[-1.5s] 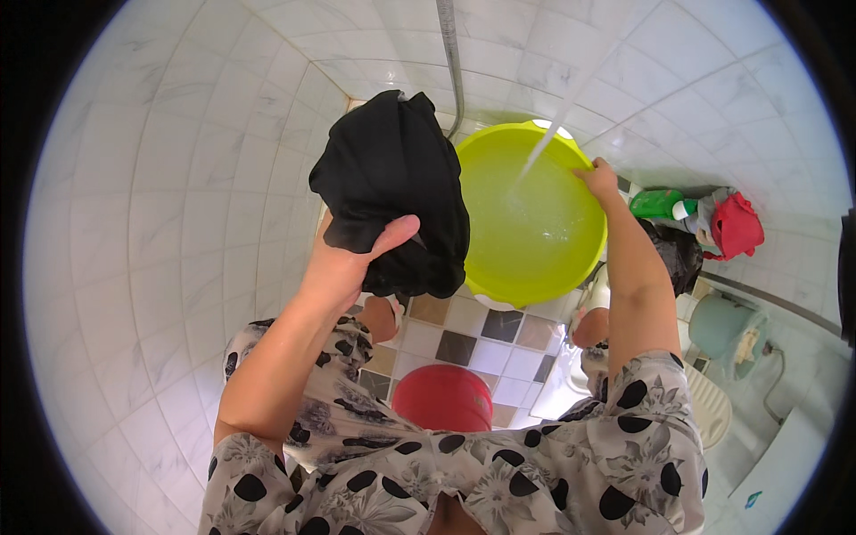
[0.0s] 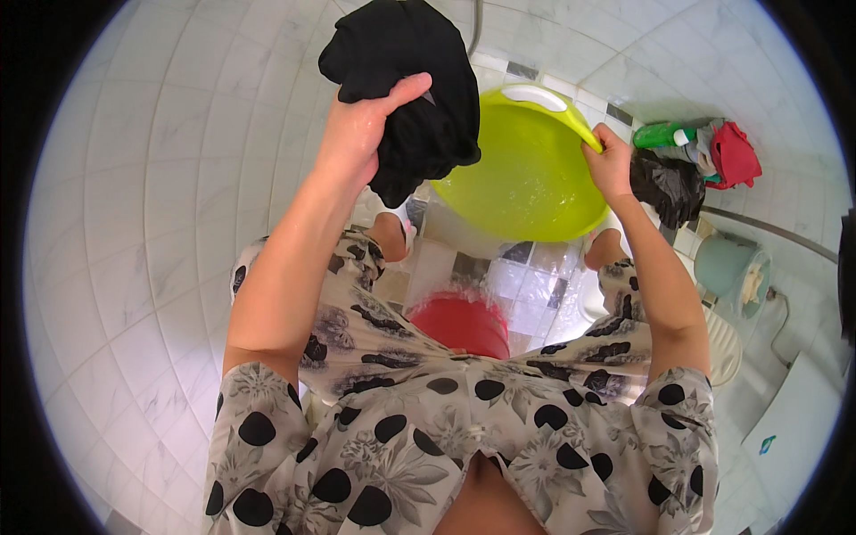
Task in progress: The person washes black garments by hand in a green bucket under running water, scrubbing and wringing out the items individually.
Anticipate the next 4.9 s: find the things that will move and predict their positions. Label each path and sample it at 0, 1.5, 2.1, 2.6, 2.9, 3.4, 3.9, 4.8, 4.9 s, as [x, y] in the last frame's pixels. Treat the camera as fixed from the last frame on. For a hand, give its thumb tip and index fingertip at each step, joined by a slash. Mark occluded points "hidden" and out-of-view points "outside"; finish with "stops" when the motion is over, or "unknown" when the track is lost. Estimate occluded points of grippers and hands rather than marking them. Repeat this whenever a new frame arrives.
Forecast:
lime green plastic basin: [522, 167] [550, 125] [540, 128] [526, 139] stops
black garment with patterned trim: [405, 94] [389, 92] [419, 70] [496, 101] [502, 101] [561, 64] [496, 100] [475, 131] [504, 126]
left hand: [429, 80]/[415, 63] [406, 72]/[392, 55] [444, 63]/[432, 47] [506, 93]/[494, 78] [551, 70]/[541, 77] outside [491, 64]/[494, 50] [435, 103]/[474, 56] [472, 114]/[498, 71]
right hand: [586, 143]/[594, 145] [582, 166]/[582, 167] [602, 146]/[600, 151] [559, 115]/[549, 118] [511, 157]/[538, 116] [663, 61]/[658, 39] [510, 115]/[523, 49] [561, 109]/[544, 98] [555, 101]/[545, 83]

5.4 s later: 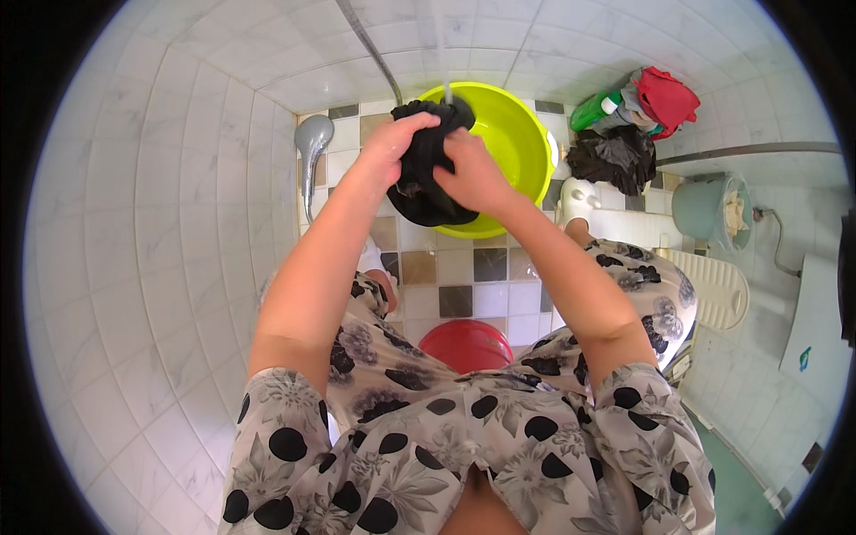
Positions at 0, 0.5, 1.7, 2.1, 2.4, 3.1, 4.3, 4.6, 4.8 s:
black garment with patterned trim: [431, 163] [444, 138] [455, 161] [467, 157] [457, 153] [445, 158] [413, 179] [424, 178] [464, 154]
left hand: [438, 116]/[440, 119] [427, 115]/[443, 96] [408, 94]/[457, 113] [460, 95]/[471, 95] [443, 85]/[460, 87] [381, 72]/[438, 89] [399, 85]/[420, 85] [423, 84]/[435, 90] [459, 64]/[479, 68]
right hand: [437, 172]/[441, 159] [524, 88]/[472, 99] [422, 94]/[432, 78] [466, 77]/[475, 83] [455, 68]/[462, 69] [380, 84]/[394, 74] [374, 122]/[392, 114] [393, 92]/[418, 95] [472, 46]/[487, 59]

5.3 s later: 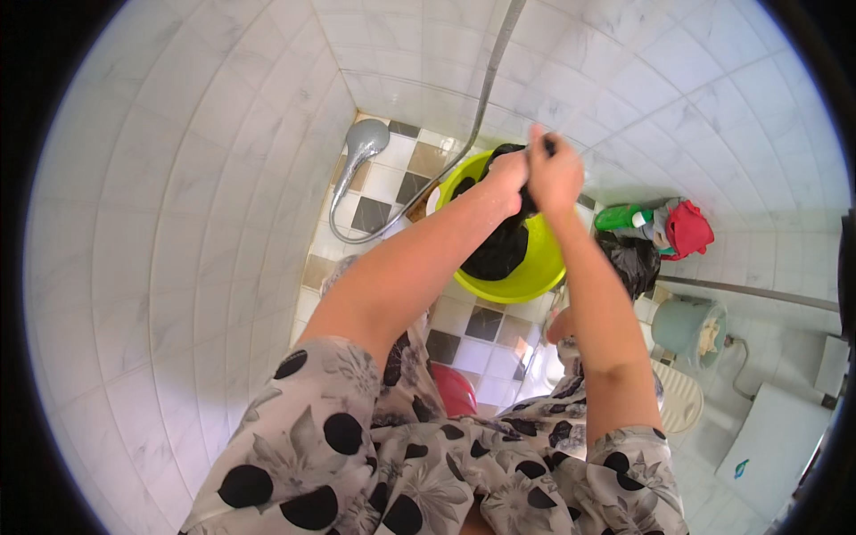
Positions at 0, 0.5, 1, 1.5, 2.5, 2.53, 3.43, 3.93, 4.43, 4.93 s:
black garment with patterned trim: [503, 227] [499, 223] [589, 172] [522, 199] [502, 202] [497, 195] [555, 192] [496, 236] [535, 232] [576, 201]
left hand: [530, 142]/[544, 159] [557, 229]/[545, 224] [562, 132]/[599, 161] [498, 126]/[499, 152] [543, 158]/[532, 154] [549, 174]/[536, 167] [555, 156]/[555, 177] [525, 212]/[507, 211] [546, 256]/[507, 254] [493, 150]/[506, 164]
right hand: [527, 138]/[541, 146] [550, 161]/[533, 186] [645, 127]/[635, 103] [565, 164]/[562, 149] [581, 184]/[559, 189] [580, 181]/[554, 189] [609, 168]/[611, 154] [532, 231]/[520, 240] [582, 192]/[581, 180] [670, 149]/[663, 123]

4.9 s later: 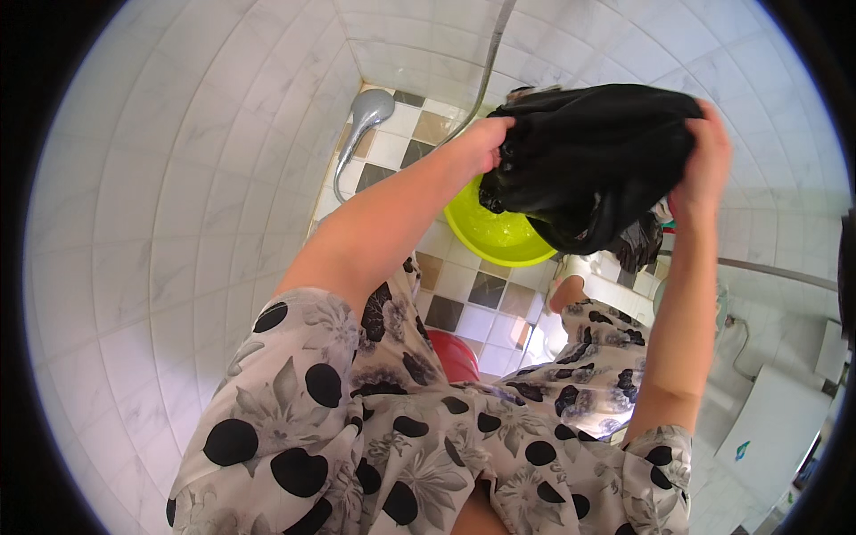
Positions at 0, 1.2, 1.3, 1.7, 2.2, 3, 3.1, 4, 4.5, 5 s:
black garment with patterned trim: [591, 163] [606, 126] [590, 122] [539, 160] [571, 155] [561, 128] [554, 130] [534, 202] [553, 208] [564, 196]
left hand: [510, 113]/[522, 128] [544, 105]/[548, 89] [541, 72]/[540, 56] [604, 97]/[602, 91] [603, 76]/[591, 54] [525, 47]/[499, 36] [522, 56]/[496, 51] [554, 170]/[552, 157] [583, 177]/[582, 157] [556, 116]/[558, 96]
right hand: [683, 115]/[676, 93] [741, 52]/[728, 54] [750, 78]/[744, 81] [635, 135]/[636, 102] [627, 169]/[628, 134] [637, 104]/[642, 95] [628, 101]/[632, 93] [550, 188]/[546, 184] [592, 184]/[578, 180] [604, 187]/[599, 169]

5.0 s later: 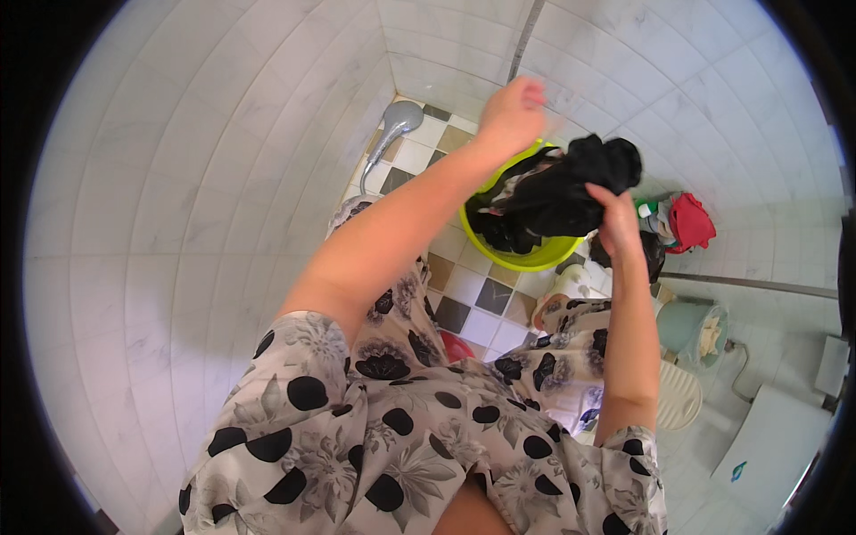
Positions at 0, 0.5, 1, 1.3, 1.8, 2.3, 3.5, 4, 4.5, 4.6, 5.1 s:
black garment with patterned trim: [555, 194] [564, 175] [511, 186] [531, 188] [555, 181] [547, 186] [558, 188] [520, 206] [555, 200] [547, 184] [539, 178]
left hand: [543, 122]/[546, 106] [530, 118]/[537, 125] [553, 116]/[555, 132] [553, 156]/[540, 153] [547, 122]/[550, 134] [560, 141]/[555, 152] [570, 148]/[573, 153] [552, 124]/[556, 145] [565, 128]/[566, 153] [546, 106]/[554, 134] [550, 113]/[557, 120]
right hand: [590, 184]/[587, 169] [640, 154]/[635, 147] [567, 143]/[554, 141] [607, 125]/[596, 130] [659, 144]/[648, 140] [601, 155]/[596, 160] [640, 132]/[631, 137] [536, 147]/[547, 160] [589, 124]/[581, 142] [606, 123]/[592, 134] [587, 128]/[589, 131]

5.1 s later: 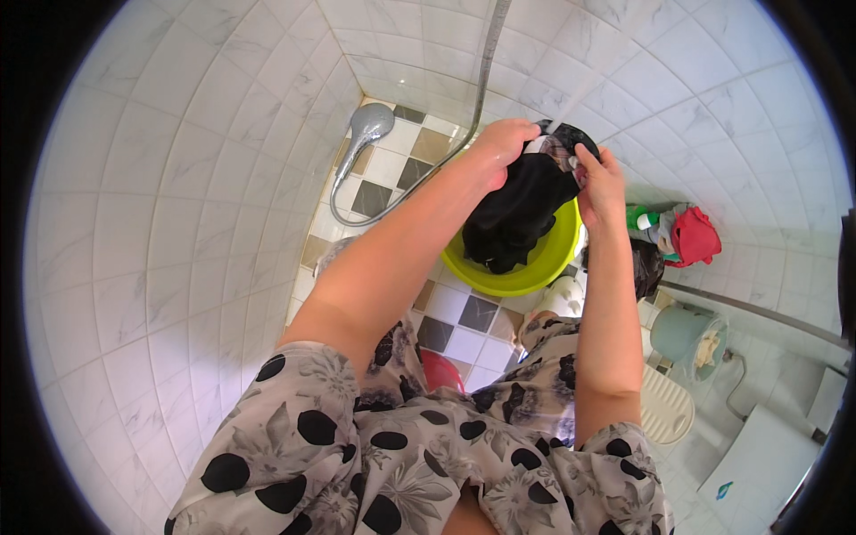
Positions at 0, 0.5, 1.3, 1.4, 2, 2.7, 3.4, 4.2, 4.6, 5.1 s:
black garment with patterned trim: [522, 201] [515, 209] [510, 247] [528, 236] [523, 209] [529, 242] [537, 227] [520, 208] [531, 200] [536, 202]
left hand: [535, 126]/[544, 134] [533, 131]/[527, 150] [531, 165]/[545, 178] [541, 162]/[549, 183] [540, 118]/[548, 143] [540, 151]/[550, 170] [553, 169]/[553, 186] [551, 119]/[552, 135] [528, 103]/[527, 124] [531, 107]/[532, 130]
right hand: [578, 143]/[580, 146] [549, 154]/[552, 162] [525, 166]/[527, 181] [556, 156]/[556, 172] [548, 178]/[544, 184] [550, 156]/[552, 174] [578, 150]/[570, 169] [545, 192]/[540, 183] [600, 169]/[591, 172] [609, 159]/[602, 159]

